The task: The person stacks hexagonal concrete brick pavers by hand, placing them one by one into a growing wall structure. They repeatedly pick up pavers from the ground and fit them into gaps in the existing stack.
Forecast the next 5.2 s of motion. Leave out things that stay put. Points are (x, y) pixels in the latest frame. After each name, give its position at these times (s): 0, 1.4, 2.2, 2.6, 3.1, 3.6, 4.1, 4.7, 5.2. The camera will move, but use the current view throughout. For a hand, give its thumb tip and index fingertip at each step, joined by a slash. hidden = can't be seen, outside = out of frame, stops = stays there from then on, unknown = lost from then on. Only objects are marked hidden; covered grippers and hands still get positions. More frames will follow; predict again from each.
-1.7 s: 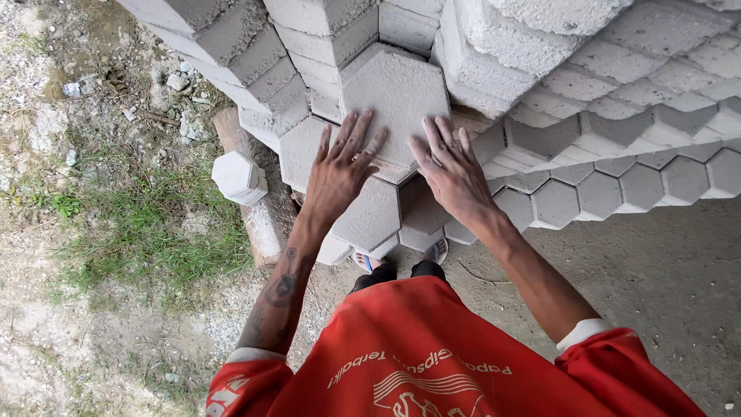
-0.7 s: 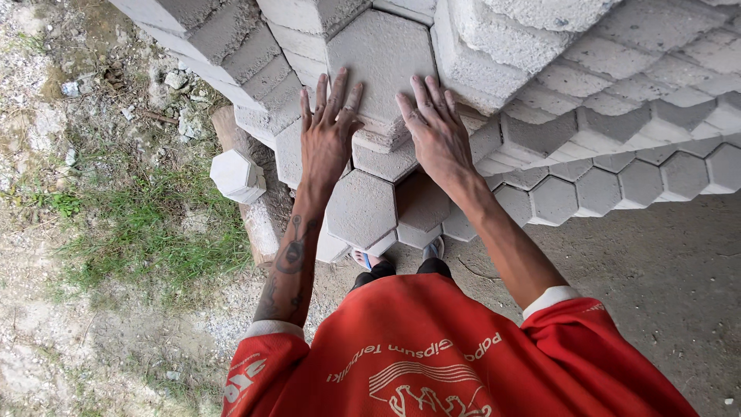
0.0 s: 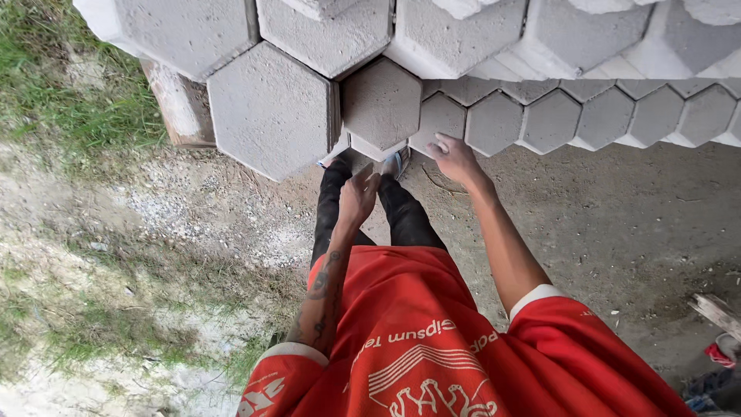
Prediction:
gray hexagonal concrete paver: (381, 102) (385, 166) outside outside outside outside hidden hidden hidden
gray hexagonal concrete paver: hidden (379, 100) (379, 100) (379, 100) (379, 100) (379, 100) (379, 100) (379, 100) (382, 120)
left hand: (381, 174)/(376, 164) (363, 183)/(345, 172) unknown
right hand: (428, 145)/(434, 135) (410, 161)/(420, 144) (379, 50)/outside (207, 16)/outside outside outside (429, 116)/(444, 86) (416, 98)/(424, 97) (399, 138)/(410, 141)

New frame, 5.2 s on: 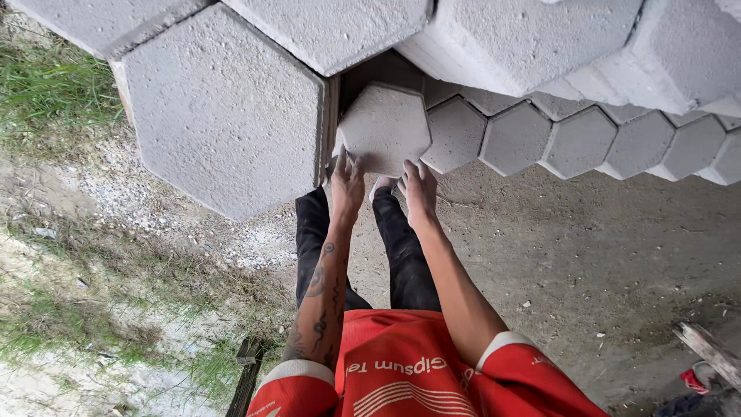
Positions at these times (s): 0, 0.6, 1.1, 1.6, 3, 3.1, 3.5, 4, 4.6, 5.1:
gray hexagonal concrete paver: (384, 130) (386, 148) (384, 337) hidden hidden hidden hidden hidden hidden hidden
gray hexagonal concrete paver: hidden (388, 91) (388, 91) (388, 91) (388, 91) (388, 91) (388, 91) (388, 91) (387, 127) (391, 154)
left hand: (361, 152)/(345, 142) (359, 158)/(340, 148) (330, 352)/(288, 281) unknown
right hand: (405, 154)/(417, 156) (417, 134)/(428, 116) (472, 355)/(478, 285) unknown

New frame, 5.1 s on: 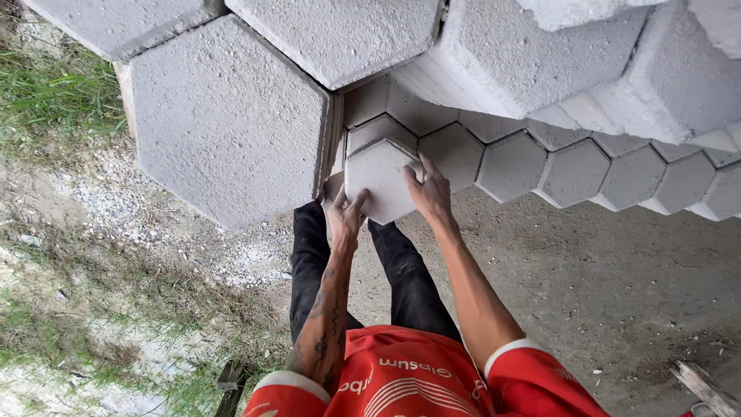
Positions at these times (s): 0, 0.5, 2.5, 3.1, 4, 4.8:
gray hexagonal concrete paver: (382, 181) (366, 413) hidden hidden hidden hidden
gray hexagonal concrete paver: (229, 120) (229, 120) (229, 120) (219, 144) (198, 146) outside
left hand: (368, 188)/(347, 180) outside/(246, 351) outside (222, 256)/(194, 206) (144, 167)/(159, 118) outside/(11, 114)
right hand: (409, 168)/(420, 156) outside/(516, 358) unknown

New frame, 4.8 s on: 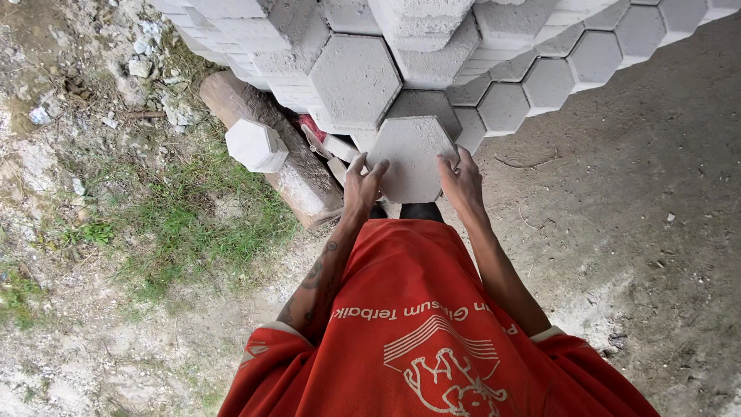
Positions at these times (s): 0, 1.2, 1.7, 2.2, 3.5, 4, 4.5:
gray hexagonal concrete paver: (411, 159) (319, 10) (319, 12) (342, 42) (342, 42) (342, 42) hidden
gray hexagonal concrete paver: (424, 105) (424, 105) (424, 105) (424, 105) (371, 128) (322, 62) (318, 20)
left hand: (387, 158)/(366, 151) (309, 61)/(312, 76) (313, 60)/(315, 75) (377, 162)/(363, 154) (342, 124)/(320, 117) (288, 67)/(267, 63) (293, 60)/(289, 56)
right hand: (441, 154)/(454, 146) (370, 57)/(370, 64) (375, 62)/(376, 62) (451, 114)/(453, 111) (409, 124)/(427, 114) (367, 78)/(393, 69) (367, 48)/(364, 61)

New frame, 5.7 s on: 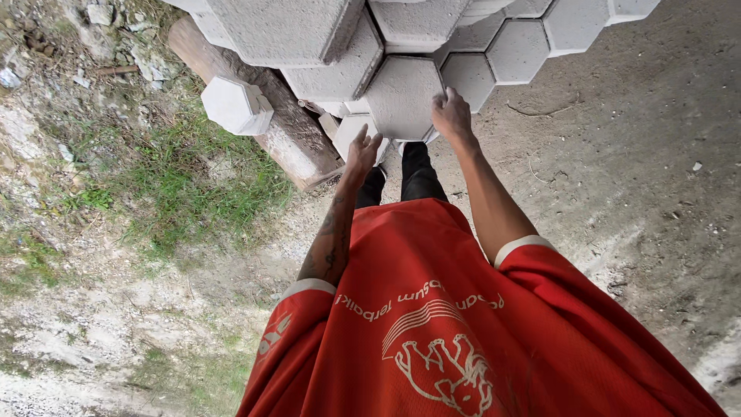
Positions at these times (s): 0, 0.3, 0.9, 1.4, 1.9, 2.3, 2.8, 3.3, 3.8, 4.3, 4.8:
gray hexagonal concrete paver: (404, 97) (404, 114) (395, 155) (285, 74) (255, 40) outside outside (270, 31) stops
gray hexagonal concrete paver: hidden (399, 89) (399, 89) (399, 89) (399, 89) (399, 89) (399, 89) (399, 89) (407, 116) (407, 135) (359, 143)
left hand: (381, 133)/(367, 126) (374, 130)/(365, 117) (355, 162)/(351, 150) (199, 82)/(201, 59) (277, 143)/(237, 78) (249, 82)/(229, 26) (231, 65)/(182, 6) (368, 150)/(355, 138) (376, 124)/(365, 109) (383, 137)/(371, 124) (280, 206)/(267, 173)
right hand: (435, 100)/(443, 97) (432, 129)/(440, 129) (431, 147)/(440, 132) (340, 92)/(368, 48) (298, 139)/(300, 62) (306, 78)/(275, 26) (290, 61)/(253, 5) (440, 96)/(449, 82) (427, 122)/(434, 121) (433, 126)/(446, 115) (398, 184)/(409, 137)

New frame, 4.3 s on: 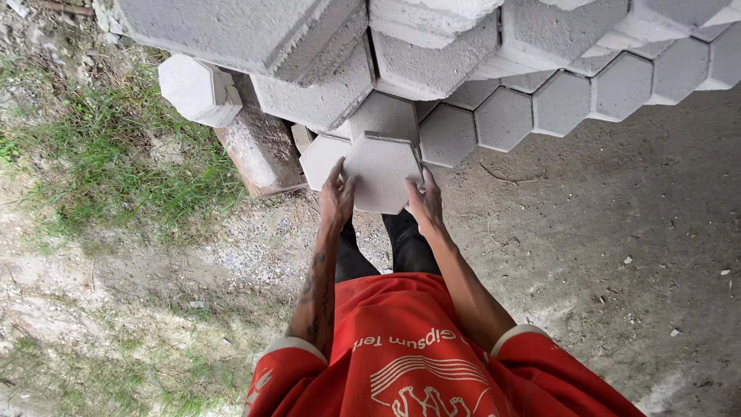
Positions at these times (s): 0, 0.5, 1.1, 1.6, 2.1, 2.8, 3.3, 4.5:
gray hexagonal concrete paver: (381, 174) (317, 191) outside outside outside (257, 36) stops
gray hexagonal concrete paver: (384, 115) (384, 115) (384, 115) (384, 115) (384, 115) (384, 115) (384, 142) (331, 209)
left hand: (354, 176)/(343, 158) (180, 265)/(174, 212) outside (103, 113)/outside (102, 24)/outside (349, 183)/(339, 171) (362, 152)/(352, 141) (197, 328)/(183, 266)
right hand: (410, 178)/(426, 169) (353, 280)/(382, 214) (175, 83)/outside (197, 143)/(147, 38) (190, 47)/outside (419, 151)/(428, 143) (407, 158)/(411, 161) (357, 335)/(397, 264)

